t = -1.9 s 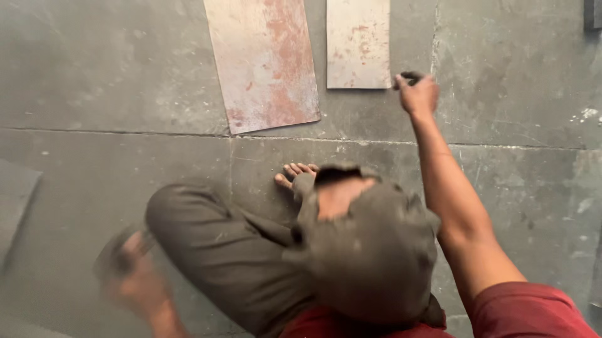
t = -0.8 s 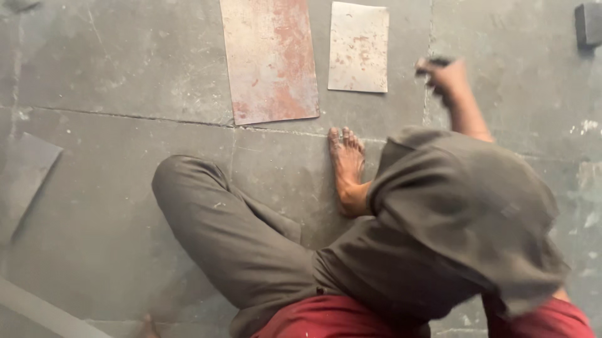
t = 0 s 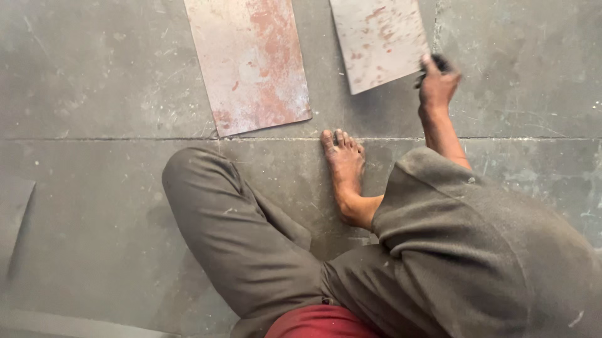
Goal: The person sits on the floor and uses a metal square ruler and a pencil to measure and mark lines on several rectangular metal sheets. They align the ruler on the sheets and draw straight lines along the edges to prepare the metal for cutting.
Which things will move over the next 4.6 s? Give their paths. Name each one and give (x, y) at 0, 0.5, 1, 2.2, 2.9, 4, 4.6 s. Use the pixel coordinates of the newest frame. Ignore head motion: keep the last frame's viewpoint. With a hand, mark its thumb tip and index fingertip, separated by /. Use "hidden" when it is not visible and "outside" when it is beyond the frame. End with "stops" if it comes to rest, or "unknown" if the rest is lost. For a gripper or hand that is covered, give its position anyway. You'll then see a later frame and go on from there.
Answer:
small rectangular metal sheet: (380, 34) (372, 46) (363, 65) (366, 78) stops
L-shaped metal square ruler: (66, 325) (54, 316) (66, 294) (307, 79) (312, 83) (311, 83) (310, 75)
yellow pencil-like marking tool: hidden (349, 107) hidden (440, 103) (419, 101) (375, 99) (370, 119)
left hand: (91, 314)/(111, 318) (96, 292)/(117, 303) (86, 255)/(105, 273) (313, 90)/(292, 71) (315, 92)/(293, 74) (313, 94)/(295, 73) (315, 85)/(295, 68)
right hand: (425, 55)/(423, 57) (348, 103)/(356, 99) (386, 108)/(401, 101) (438, 108)/(440, 97) (412, 99)/(415, 92) (370, 101)/(373, 96) (369, 119)/(369, 112)

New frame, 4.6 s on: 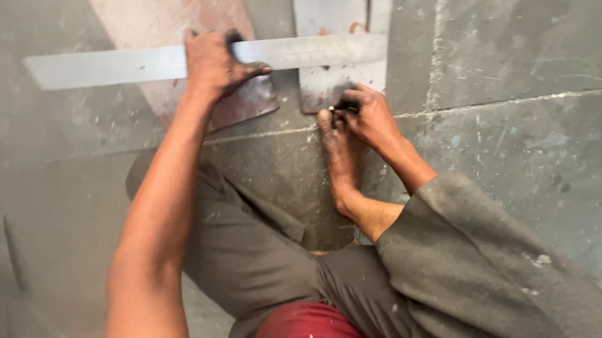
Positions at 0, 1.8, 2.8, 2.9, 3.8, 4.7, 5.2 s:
small rectangular metal sheet: (340, 34) (340, 34) (340, 34) (340, 34) (340, 34) (338, 36) outside
L-shaped metal square ruler: (263, 54) hidden (232, 108) (232, 107) (227, 107) (195, 63) (148, 38)
yellow pencil-like marking tool: (344, 109) (348, 89) (376, 48) hidden hidden (352, 135) hidden
right hand: (344, 109)/(343, 101) (350, 90)/(347, 79) (378, 60)/(380, 53) (373, 45)/(376, 39) unknown

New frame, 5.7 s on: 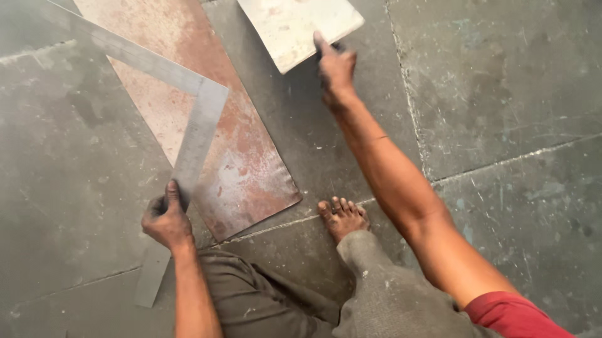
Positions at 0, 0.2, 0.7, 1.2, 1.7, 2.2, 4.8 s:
small rectangular metal sheet: (299, 21) (314, 61) (333, 164) stops
L-shaped metal square ruler: (193, 155) (190, 156) (254, 179) (289, 144) (295, 144) (292, 144) hidden
yellow pencil-like marking tool: hidden hidden hidden hidden (375, 150) (349, 149) hidden
left hand: (173, 182)/(171, 199) (170, 187)/(170, 205) (248, 201)/(219, 196) (292, 155)/(273, 139) stops
right hand: (319, 36)/(322, 48) (374, 68)/(371, 76) (384, 151)/(400, 137) (424, 146)/(423, 131) (372, 150)/(372, 143) (346, 150)/(347, 145) (328, 217)/(327, 212)

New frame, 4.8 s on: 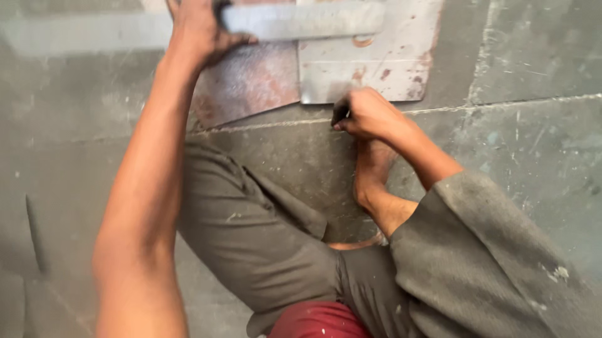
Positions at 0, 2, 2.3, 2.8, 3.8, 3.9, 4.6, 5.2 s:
L-shaped metal square ruler: hidden (323, 56) (257, 89) (268, 90) (260, 91) (258, 88) (200, 93) (261, 64)
yellow pencil-like marking tool: hidden (382, 104) (442, 77) (426, 50) hidden hidden (414, 65) (414, 90)
right hand: (341, 119)/(340, 113) (389, 103)/(386, 98) (450, 80)/(444, 72) (429, 62)/(431, 45) (403, 9)/(408, 4) (386, 92)/(385, 74) (416, 73)/(418, 53) (407, 90)/(411, 80)

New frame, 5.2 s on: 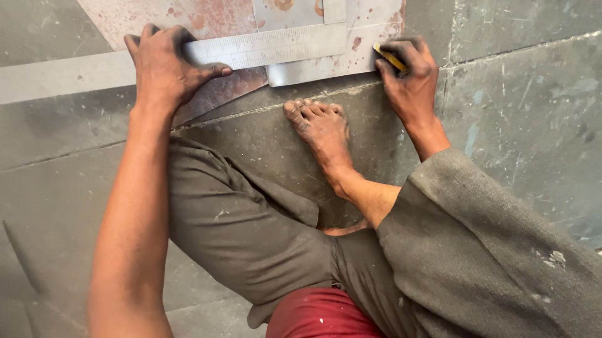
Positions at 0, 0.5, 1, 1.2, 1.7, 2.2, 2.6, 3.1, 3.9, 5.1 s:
small rectangular metal sheet: (331, 21) (331, 21) (331, 21) (331, 21) (331, 21) (331, 21) (331, 21) (331, 21) (331, 21) (377, 2)
L-shaped metal square ruler: (224, 53) (222, 56) (220, 59) (192, 58) (178, 82) (190, 77) (189, 72) (192, 75) (182, 74) (178, 44)
yellow pencil-like marking tool: (389, 57) (298, 69) (302, 104) (324, 88) (390, 43) (351, 21) hidden hidden hidden hidden
right hand: (382, 59)/(385, 46) (295, 73)/(292, 62) (308, 88)/(303, 83) (330, 66)/(327, 56) (392, 43)/(391, 38) (358, 32)/(355, 14) outside (319, 87)/(316, 66) (316, 0)/outside (444, 20)/(435, 33)

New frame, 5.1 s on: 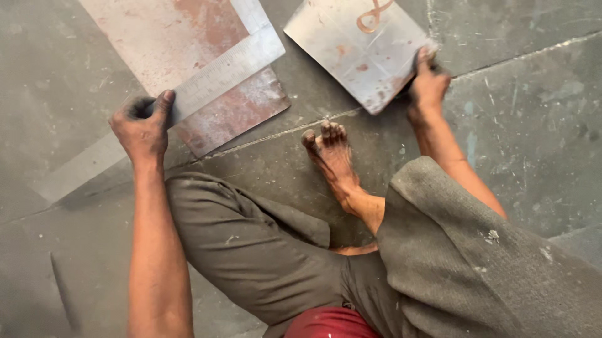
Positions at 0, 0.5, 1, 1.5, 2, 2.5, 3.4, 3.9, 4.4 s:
small rectangular metal sheet: (362, 42) (355, 39) (351, 31) stops
L-shaped metal square ruler: (202, 89) (246, 71) (252, 60) (256, 62) (255, 62) (254, 63) (251, 64) (240, 96) (273, 102)
yellow pencil-like marking tool: hidden (426, 52) (403, 18) outside outside hidden hidden (406, 50) (433, 70)
left hand: (172, 92)/(160, 103) (250, 60)/(228, 62) (254, 48)/(230, 49) (255, 47)/(230, 50) (255, 47)/(229, 51) (255, 48)/(228, 52) (256, 49)/(228, 55) (229, 88)/(210, 92) (273, 92)/(251, 92)
right hand: (420, 49)/(416, 60) (409, 58)/(423, 44) (409, 26)/(409, 16) outside outside (367, 48)/(367, 24) (369, 71)/(365, 53) (413, 53)/(416, 49) (440, 76)/(438, 69)

